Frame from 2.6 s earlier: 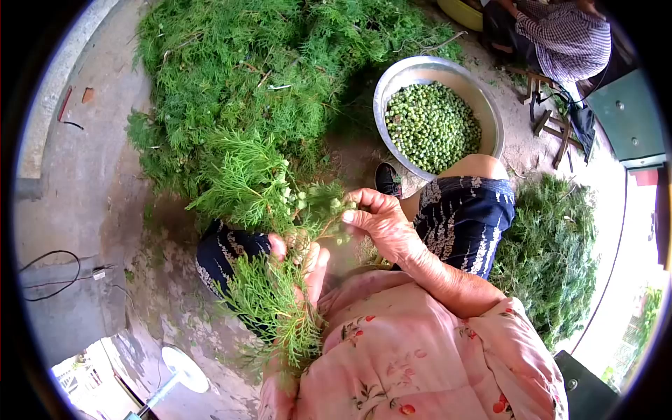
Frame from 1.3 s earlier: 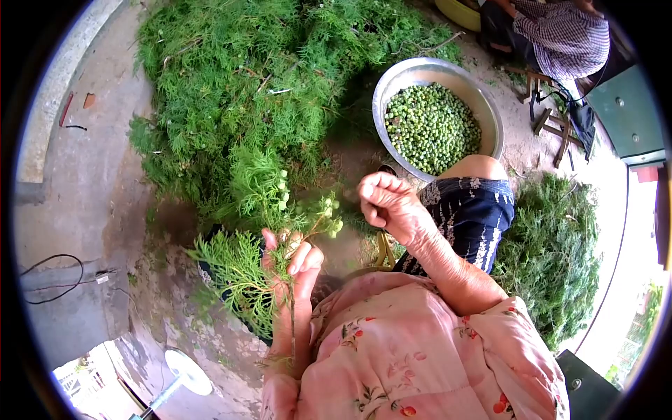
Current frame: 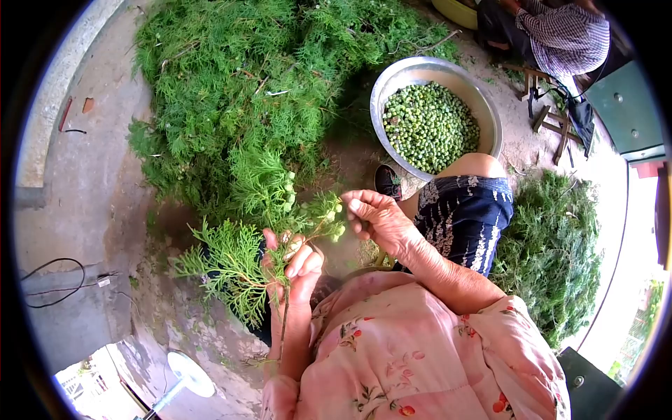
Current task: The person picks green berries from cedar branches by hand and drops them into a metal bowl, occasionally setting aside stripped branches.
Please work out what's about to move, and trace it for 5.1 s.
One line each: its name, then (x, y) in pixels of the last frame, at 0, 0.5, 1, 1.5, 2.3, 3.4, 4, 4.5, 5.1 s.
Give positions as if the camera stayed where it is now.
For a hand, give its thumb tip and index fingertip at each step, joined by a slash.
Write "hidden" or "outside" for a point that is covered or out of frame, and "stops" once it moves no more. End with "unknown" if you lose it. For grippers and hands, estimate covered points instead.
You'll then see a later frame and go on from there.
right hand: (352, 201)/(346, 200) (345, 204)/(344, 205) (362, 195)/(359, 196) (341, 213)/(339, 204) (343, 202)/(341, 207) (482, 118)/(469, 117) (358, 200)/(356, 194) (365, 179)/(363, 185) (360, 213)/(346, 189)

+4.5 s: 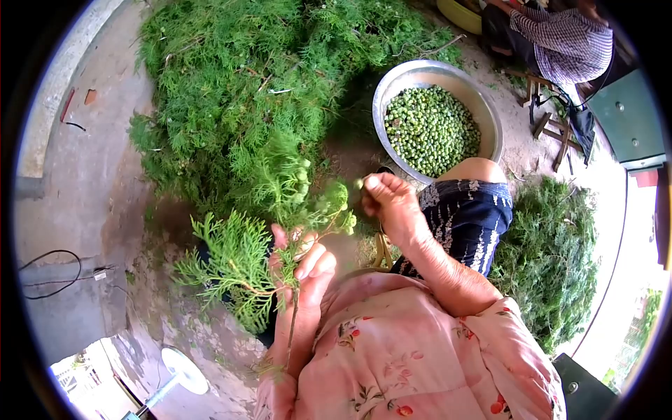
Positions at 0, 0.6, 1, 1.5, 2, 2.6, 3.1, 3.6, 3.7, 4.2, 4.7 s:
cedar branch with green berries: (284, 226) (280, 225) (283, 228) (280, 227) (278, 222) (282, 220) (282, 222) (296, 223) (298, 223) (276, 213) (268, 187)
left hand: (274, 226)/(293, 242) (263, 229)/(284, 240) (269, 231)/(288, 241) (267, 229)/(285, 239) (263, 226)/(281, 241) (271, 219)/(293, 223) (271, 222)/(291, 227) (289, 221)/(314, 226) (290, 220)/(314, 225) (259, 226)/(278, 236) (283, 207)/(302, 211)
right hand: (367, 180)/(364, 185) (362, 213)/(348, 189) (342, 208)/(333, 200) (362, 189)/(361, 180) (475, 121)/(465, 122) (341, 222)/(341, 193) (343, 214)/(336, 199) (355, 205)/(352, 195) (361, 199)/(357, 191) (483, 122)/(484, 118) (402, 149)/(394, 135)

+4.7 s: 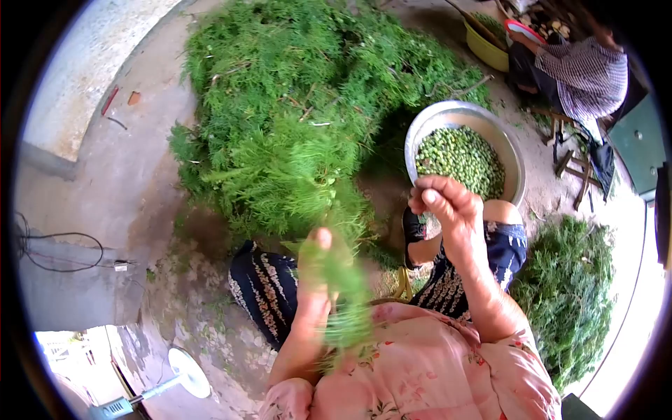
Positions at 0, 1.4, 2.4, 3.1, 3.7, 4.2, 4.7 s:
cedar branch with green berries: (310, 215) (382, 188) (380, 192) (356, 198) (335, 153) (296, 73) (310, 64)
left hand: (321, 235)/(338, 239) (363, 248)/(339, 226) (374, 249)/(348, 231) (362, 226)/(365, 223) (356, 177)/(356, 176) (322, 90)/(322, 89) (333, 75)/(333, 74)
right hand: (427, 193)/(421, 181) (376, 214)/(378, 197) (379, 221)/(379, 208) (364, 232)/(361, 231) (363, 201)/(363, 195) (354, 82)/(352, 73) (339, 71)/(347, 66)

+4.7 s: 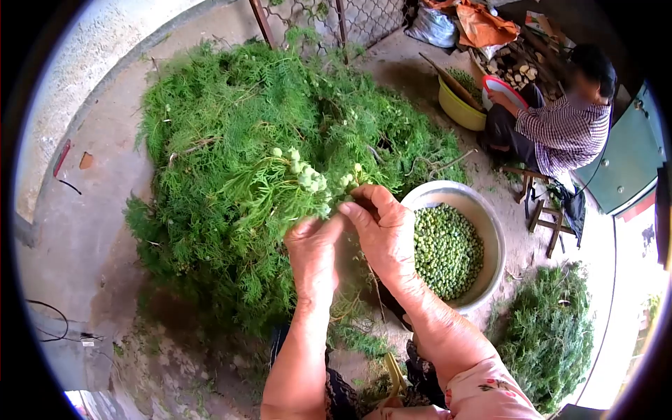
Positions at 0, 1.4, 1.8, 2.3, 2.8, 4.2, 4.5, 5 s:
cedar branch with green berries: (307, 191) (327, 204) (323, 207) (329, 206) (333, 209) (338, 204) (337, 207) (346, 206)
left hand: (341, 214)/(339, 210) (359, 232)/(353, 219) (357, 229)/(352, 222) (353, 226)/(355, 231) (361, 230)/(358, 236) (366, 215)/(364, 226) (363, 217)/(353, 240) (373, 217)/(373, 227)
right hand: (347, 206)/(355, 195) (362, 225)/(367, 209) (381, 204)/(370, 211) (375, 214)/(368, 213) (368, 215)/(367, 206) (383, 212)/(377, 208) (399, 204)/(388, 206) (481, 192)/(453, 198)

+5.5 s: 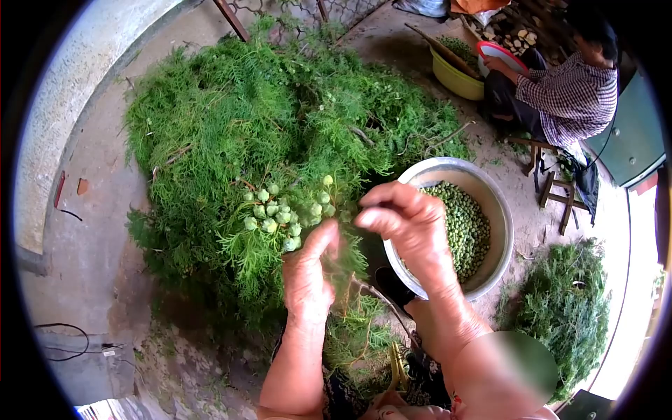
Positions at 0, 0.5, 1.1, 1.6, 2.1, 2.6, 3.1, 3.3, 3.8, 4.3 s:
cedar branch with green berries: (292, 218) (285, 222) (288, 223) (291, 224) (291, 230) (295, 229) (275, 224) (273, 225) stops
left hand: (333, 227)/(324, 230) (315, 225)/(318, 233) (326, 225)/(327, 220) (326, 231)/(329, 225) (330, 226)/(334, 233) (329, 234)/(339, 232) (302, 224)/(313, 227) (324, 228)/(331, 228) (322, 227)/(327, 234) (312, 224)/(323, 238)
right hand: (359, 219)/(365, 201) (388, 183)/(383, 176) (352, 214)/(340, 202) (349, 212)/(342, 203) (354, 215)/(355, 205) (372, 203)/(367, 196) (347, 232)/(341, 215) (338, 232)/(332, 224) (338, 230)/(332, 221) (335, 232)/(326, 222)

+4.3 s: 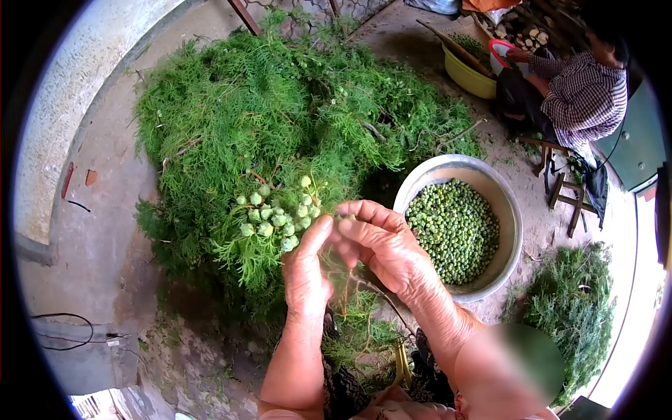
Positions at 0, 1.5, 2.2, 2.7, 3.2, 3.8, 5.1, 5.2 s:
cedar branch with green berries: (281, 218) (297, 225) (296, 225) (298, 224) (303, 224) (301, 226) (292, 222) (287, 223)
left hand: (323, 216)/(333, 230) (348, 243)/(341, 239) (361, 248)/(351, 236) (352, 248)/(343, 231) (353, 244)/(347, 236) (340, 243)/(340, 240) (353, 243)/(345, 243) (354, 234)/(346, 234)
right hand: (345, 224)/(337, 214) (417, 174)/(409, 175) (363, 207)/(362, 192) (387, 180)/(383, 177) (363, 200)/(360, 209) (380, 190)/(369, 193) (350, 231)/(345, 211) (349, 224)/(350, 211)

